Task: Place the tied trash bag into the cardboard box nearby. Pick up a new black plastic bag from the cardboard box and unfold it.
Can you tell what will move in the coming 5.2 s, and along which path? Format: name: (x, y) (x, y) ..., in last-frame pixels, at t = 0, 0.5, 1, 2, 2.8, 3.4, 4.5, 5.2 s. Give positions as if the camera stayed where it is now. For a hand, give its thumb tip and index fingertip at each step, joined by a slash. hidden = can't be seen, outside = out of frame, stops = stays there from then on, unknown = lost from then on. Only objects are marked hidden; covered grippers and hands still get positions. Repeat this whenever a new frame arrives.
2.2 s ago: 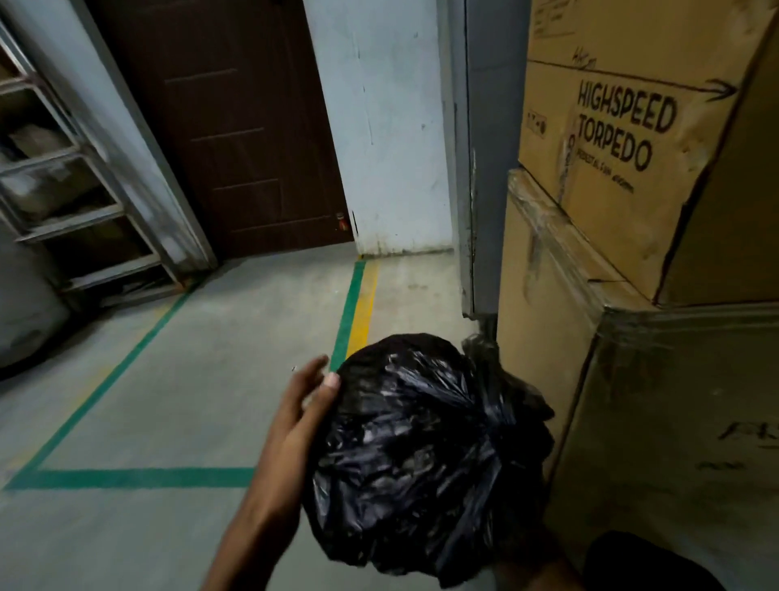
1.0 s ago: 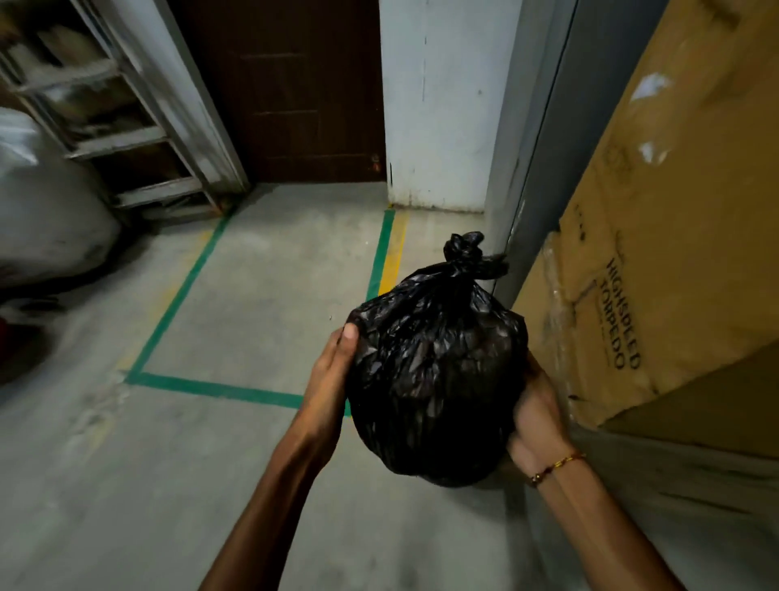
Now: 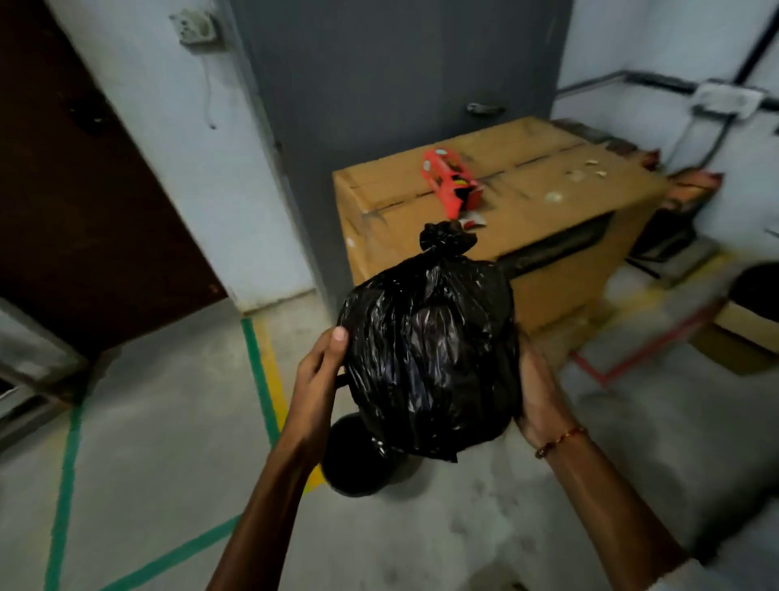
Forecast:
tied full black trash bag: (428, 353) (730, 340) outside outside outside outside hidden hidden
left hand: (345, 328)/(370, 315) (673, 280)/(671, 280) outside outside outside outside outside/(776, 120) (646, 155)/(636, 151)
right hand: (509, 316)/(487, 315) outside outside outside outside outside (775, 131)/(771, 133) (640, 134)/(633, 140)

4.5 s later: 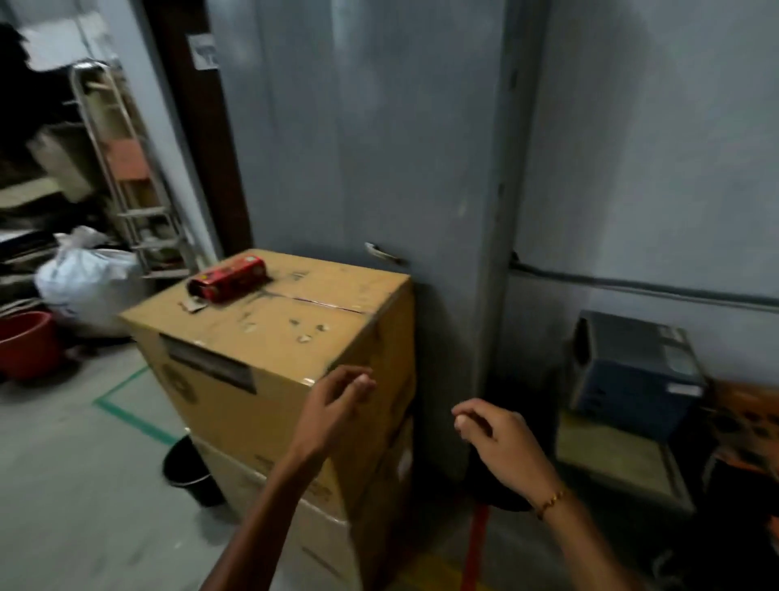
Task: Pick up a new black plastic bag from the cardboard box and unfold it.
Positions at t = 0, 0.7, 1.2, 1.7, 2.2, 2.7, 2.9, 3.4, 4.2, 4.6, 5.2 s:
new black plastic bag: hidden (193, 288) (193, 288) (192, 280) (182, 261) (193, 256) (191, 257) (169, 268) (200, 263) (194, 264) (90, 260)
small red carton of bags: (229, 279) (229, 279) (230, 280) (249, 288) (268, 296) (298, 307) (293, 307) (304, 313) stops
left hand: (367, 381)/(377, 379) (132, 295)/(143, 290) (184, 292)/(187, 288) (192, 283)/(197, 276) (174, 259)/(177, 257) (175, 254)/(176, 252) (172, 255)/(175, 255) (159, 252)/(175, 252) (134, 283)/(148, 265) (116, 326)/(134, 305) (70, 239)/(95, 252)
right hand: (459, 419)/(450, 416) (207, 292)/(202, 294) (218, 276)/(207, 258) (205, 281)/(205, 261) (200, 274)/(219, 258) (223, 278)/(244, 256) (207, 270)/(234, 257) (183, 269)/(189, 261) (222, 252)/(229, 248) (216, 249)/(221, 241) (95, 271)/(93, 262)

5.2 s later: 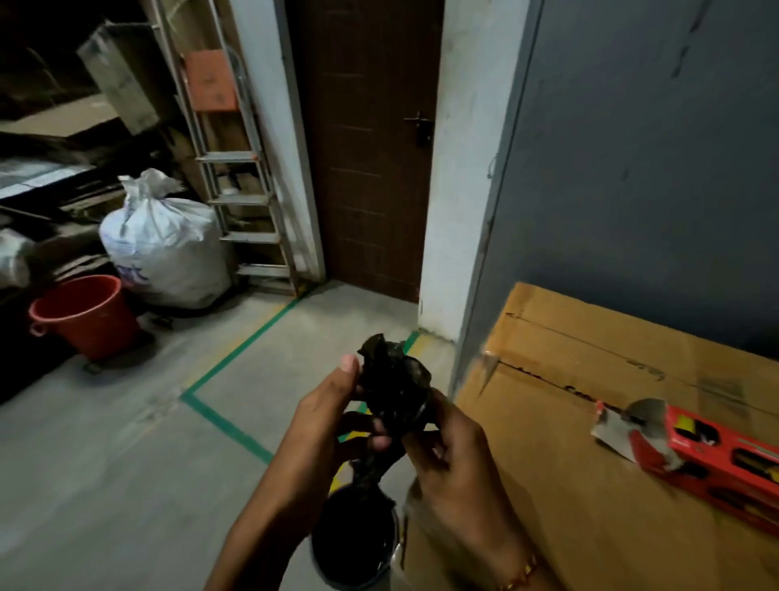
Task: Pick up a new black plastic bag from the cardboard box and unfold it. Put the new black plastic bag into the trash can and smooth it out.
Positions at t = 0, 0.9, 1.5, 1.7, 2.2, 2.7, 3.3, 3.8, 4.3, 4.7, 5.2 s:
new black plastic bag: (392, 396) (283, 455) (268, 480) (271, 469) (330, 486) (358, 522) (340, 513) (340, 533) (337, 541) (315, 528) (325, 529)
round black trash can: (355, 536) (355, 536) (355, 536) (355, 536) (355, 536) (355, 536) (355, 536) (355, 536) (355, 536) (305, 536) (316, 531)
left hand: (367, 356)/(400, 375) (268, 467)/(280, 444) (244, 469)/(257, 465) (281, 475)/(293, 475) (358, 510)/(368, 505) (371, 527)/(380, 529) (313, 505)/(316, 504) (306, 515)/(309, 524) (316, 518)/(318, 528) (282, 506)/(292, 513) (287, 514)/(289, 520)
right hand: (394, 420)/(386, 392) (302, 442)/(307, 416) (320, 487)/(317, 475) (316, 471)/(324, 470) (353, 488)/(358, 487) (376, 525)/(369, 521) (378, 535)/(374, 530) (380, 583)/(381, 570) (375, 569)/(378, 568) (355, 550)/(353, 555) (370, 539)/(366, 544)

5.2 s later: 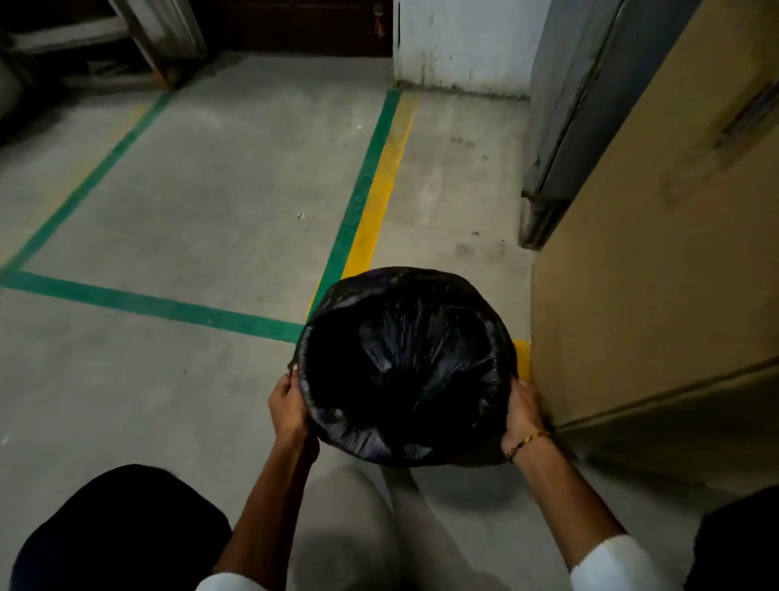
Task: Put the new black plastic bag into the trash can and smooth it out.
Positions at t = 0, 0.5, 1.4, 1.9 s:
left hand: (304, 374)/(315, 381) (302, 338)/(305, 338) (313, 351)/(326, 347) (280, 244)/(283, 251)
right hand: (495, 354)/(480, 369) (494, 333)/(486, 327) (482, 330)/(466, 336) (495, 234)/(486, 244)

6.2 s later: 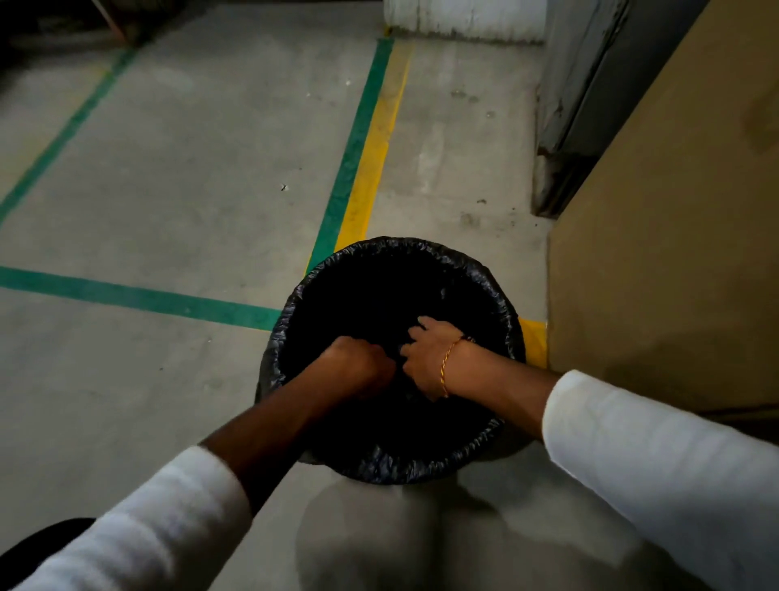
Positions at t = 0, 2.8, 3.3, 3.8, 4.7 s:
right hand: (419, 377)/(408, 359) (438, 423)/(457, 386) (435, 420)/(428, 389) (434, 427)/(437, 396) (502, 306)/(511, 278)

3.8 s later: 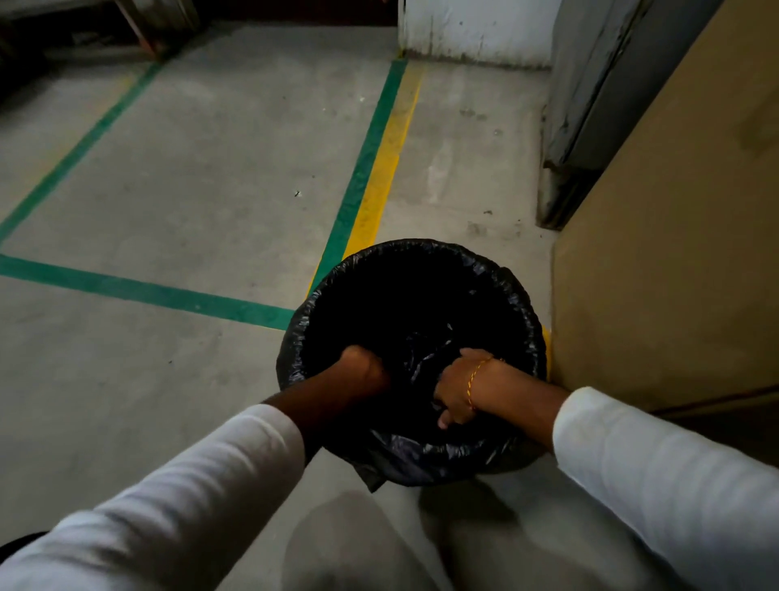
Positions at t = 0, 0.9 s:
left hand: (380, 367)/(370, 372) (287, 325)/(333, 327)
right hand: (440, 424)/(443, 395) (510, 301)/(519, 276)

